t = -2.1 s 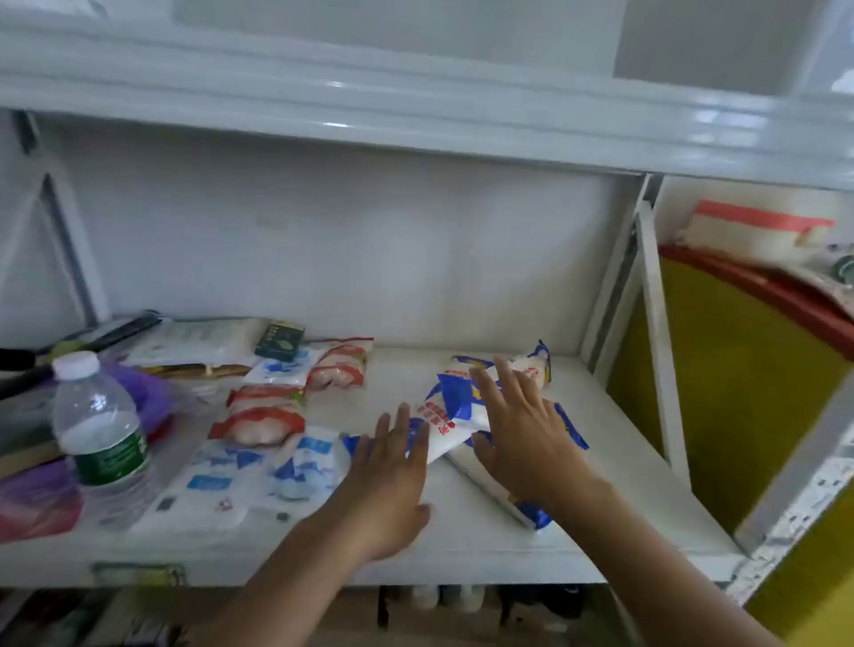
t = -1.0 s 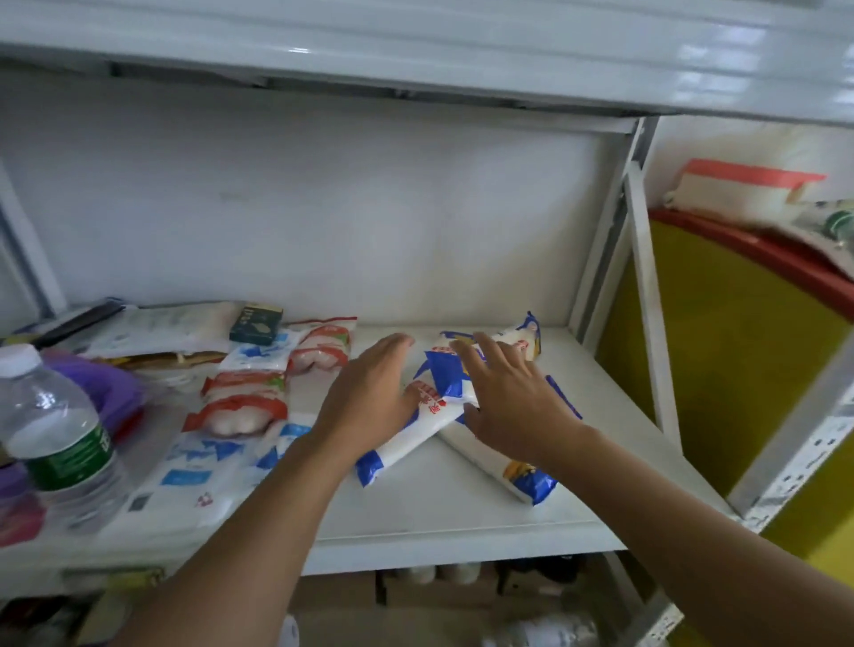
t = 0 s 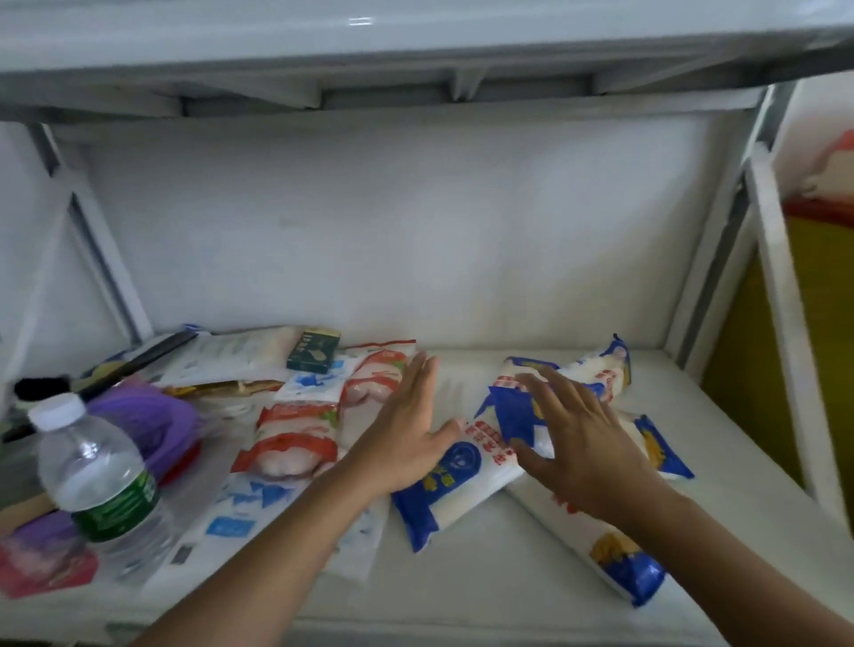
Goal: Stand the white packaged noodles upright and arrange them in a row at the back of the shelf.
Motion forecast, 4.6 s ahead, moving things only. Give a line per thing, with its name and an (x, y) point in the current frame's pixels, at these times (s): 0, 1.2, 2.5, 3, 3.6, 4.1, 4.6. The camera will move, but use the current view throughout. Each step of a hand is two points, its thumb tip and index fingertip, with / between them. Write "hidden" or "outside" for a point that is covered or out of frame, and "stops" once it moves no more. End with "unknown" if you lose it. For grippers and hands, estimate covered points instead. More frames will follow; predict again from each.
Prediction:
white and blue noodle pack: (617, 432) (558, 409) (438, 278) (428, 300) (417, 290) stops
white and blue noodle pack: (467, 467) (467, 467) (467, 467) (467, 467) (467, 467) (463, 461) (469, 378)
left hand: (465, 417)/(436, 349) (451, 438)/(432, 386) (408, 362)/(390, 331) (402, 377)/(404, 340) (425, 406)/(429, 395) (409, 391)/(413, 388) (408, 373)/(422, 329)
right hand: (508, 440)/(521, 368) (548, 423)/(537, 380) (444, 301)/(450, 293) (439, 316)/(446, 319) (494, 441)/(468, 413) (475, 498)/(449, 454) (483, 366)/(470, 345)

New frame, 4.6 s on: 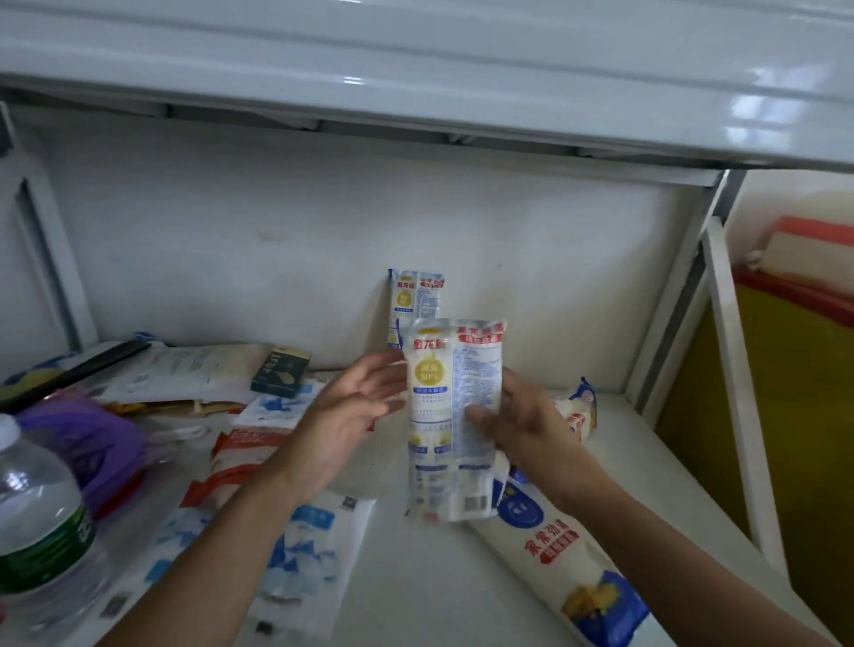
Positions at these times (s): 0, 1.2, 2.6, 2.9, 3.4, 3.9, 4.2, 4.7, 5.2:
white and blue noodle pack: (454, 419) (419, 454) (477, 354) (468, 342) stops
white and blue noodle pack: (477, 421) (477, 421) (477, 421) (477, 421) (477, 421) (468, 464) (459, 474) (457, 400) (444, 461)
left hand: (393, 411)/(409, 365) (360, 344)/(391, 361) (440, 422)/(436, 427) (453, 496)/(448, 471) (466, 582)/(456, 523) (479, 504)/(441, 459) (454, 503)/(439, 466) (416, 379)/(424, 369) (428, 414)/(425, 398)
right hand: (470, 408)/(458, 385) (418, 464)/(420, 444) (472, 358)/(475, 365) (459, 344)/(463, 351) (458, 343)/(469, 346) (508, 462)/(474, 435) (483, 495)/(460, 445) (471, 416)/(464, 401) (444, 467)/(455, 438)

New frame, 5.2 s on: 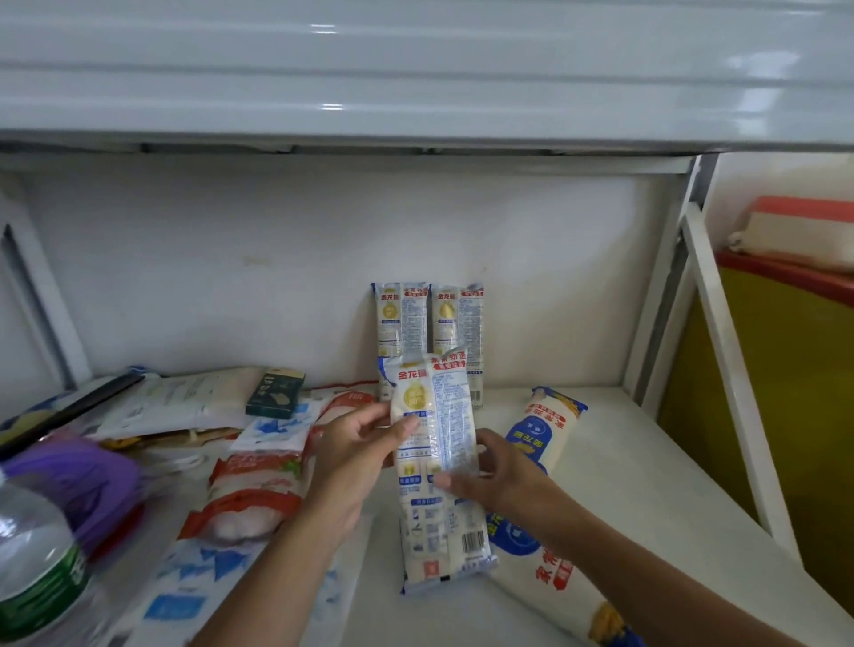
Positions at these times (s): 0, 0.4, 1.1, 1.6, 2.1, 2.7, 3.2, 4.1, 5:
white and blue noodle pack: (438, 470) (490, 366) (509, 330) (537, 368) (516, 345) stops
white and blue noodle pack: (538, 434) (538, 434) (538, 434) (538, 434) (538, 434) (550, 458) (543, 468) (533, 428) (533, 407)
left hand: (419, 424)/(415, 408) (372, 380)/(368, 352) (440, 389)/(436, 397) (454, 400)/(441, 404) (491, 433)/(471, 432) (502, 475)/(489, 450) (491, 504)/(478, 464) (525, 380)/(512, 352) (509, 321)/(515, 331)
right hand: (438, 475)/(450, 445) (490, 379)/(494, 362) (509, 341)/(515, 330) (541, 369)/(538, 363) (513, 353)/(514, 343) (516, 398)/(525, 358) (549, 486)/(518, 443) (536, 384)/(535, 363) (531, 431)/(532, 402)

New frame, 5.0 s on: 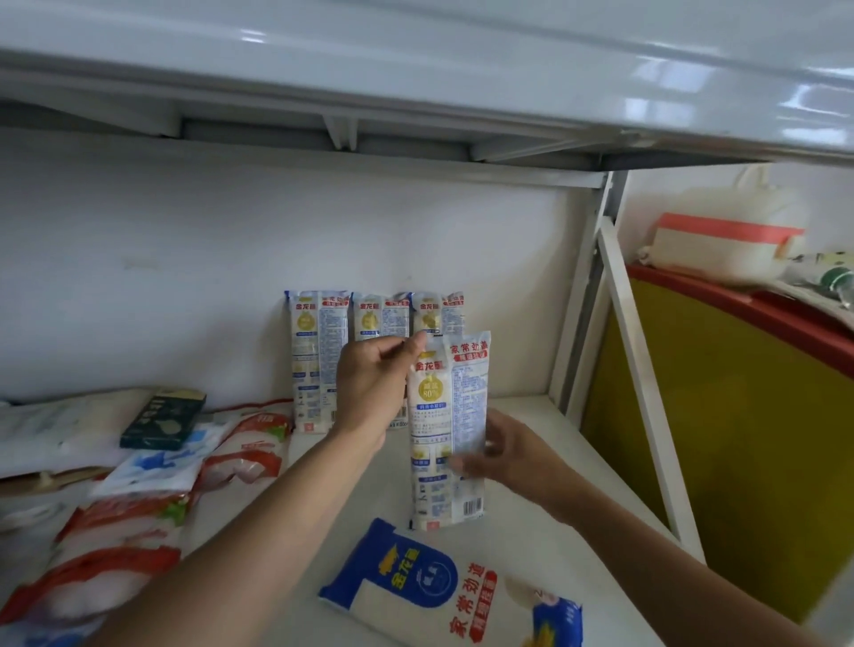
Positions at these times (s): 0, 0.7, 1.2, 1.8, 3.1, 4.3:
white and blue noodle pack: (448, 430) (503, 369) (492, 357) (487, 351) stops
white and blue noodle pack: (460, 596) (460, 596) (460, 596) (455, 599) (413, 411) (427, 454)
left hand: (423, 334)/(430, 346) (448, 442)/(433, 410) (466, 538)/(477, 517) (458, 591)/(453, 560) (402, 443)/(388, 405) (423, 410)/(419, 394)
right hand: (448, 453)/(453, 421) (511, 390)/(513, 378) (503, 375)/(504, 356) (474, 417)/(493, 373) (438, 431)/(425, 408) (450, 422)/(448, 403)

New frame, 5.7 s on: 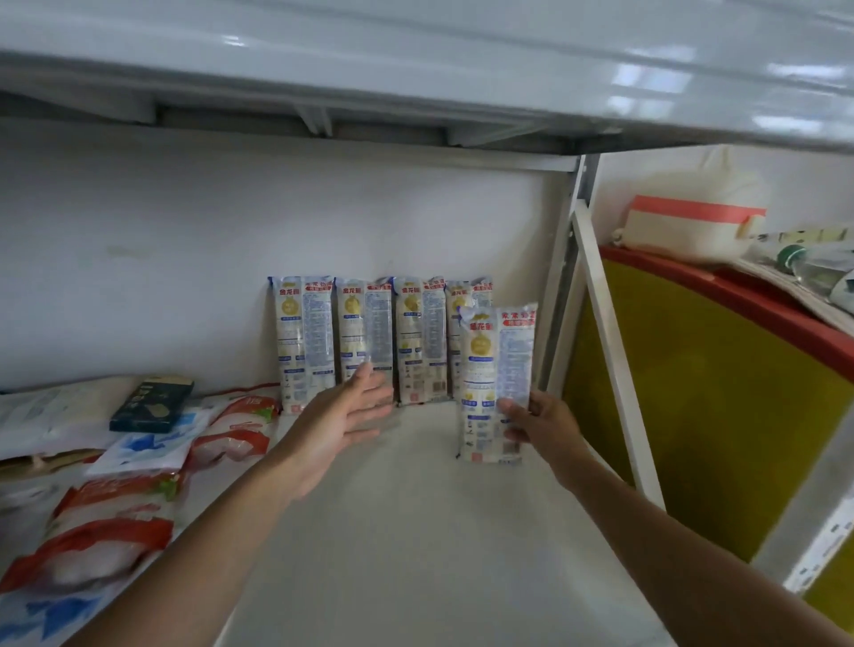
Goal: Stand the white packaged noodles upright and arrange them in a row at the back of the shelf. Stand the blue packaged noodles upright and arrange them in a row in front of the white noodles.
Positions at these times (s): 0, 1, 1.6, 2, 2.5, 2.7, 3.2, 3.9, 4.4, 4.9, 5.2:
white and blue noodle pack: (306, 343) (306, 343) (306, 343) (306, 343) (304, 334) (308, 341) (294, 403) (327, 424) (312, 433) (308, 435) (304, 434)
white and blue noodle pack: (495, 384) (517, 339) stops
left hand: (367, 365)/(386, 374) (377, 383)/(388, 396) (256, 380)/(260, 388) (243, 423)/(234, 394) (234, 448)/(224, 402) (238, 450)/(233, 404) (236, 429)/(236, 389) (296, 396)/(303, 386) (281, 356)/(282, 356) (260, 353)/(267, 354) (251, 351)/(256, 354)
right hand: (498, 402)/(498, 396) (514, 371)/(514, 346) (348, 353)/(339, 315) (288, 359)/(309, 345) (273, 366)/(327, 332) (280, 366)/(323, 334) (285, 423)/(302, 385) (322, 395)/(333, 377) (334, 364)/(335, 357) (341, 341)/(333, 357) (342, 336)/(336, 336)

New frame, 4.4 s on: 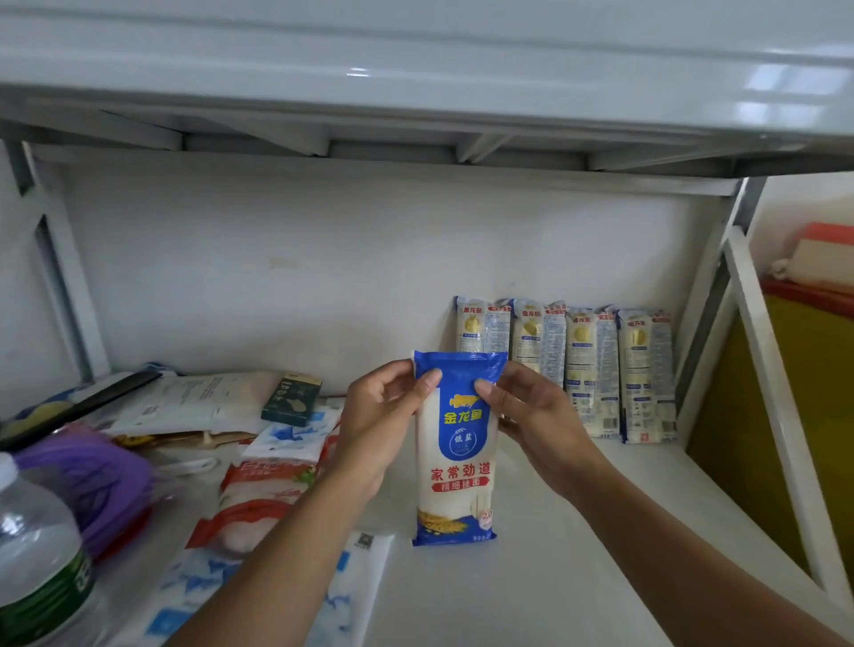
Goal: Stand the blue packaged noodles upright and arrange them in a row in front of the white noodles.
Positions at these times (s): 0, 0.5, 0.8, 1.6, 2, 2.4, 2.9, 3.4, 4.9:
white and blue noodle pack: (456, 448) (455, 450) (451, 449) (453, 452) (450, 448) (440, 401) (415, 358) stops
white and blue noodle pack: (483, 327) (483, 327) (483, 327) (483, 327) (483, 327) (483, 327) (483, 327) (483, 327) (486, 401)
left hand: (436, 371)/(434, 370) (418, 366)/(423, 366) (409, 363)/(414, 366) (418, 363)/(416, 370) (422, 373)/(415, 362) (376, 407)/(376, 387) (388, 416)/(380, 383) (399, 418)/(384, 381) (453, 442)/(455, 420)
right hand: (480, 383)/(476, 376) (490, 361)/(477, 376) (490, 356)/(483, 356) (488, 351)/(487, 367) (446, 461)/(451, 436) (437, 405)/(447, 393) (414, 361)/(425, 357) (415, 358)/(425, 362) (489, 410)/(504, 401)

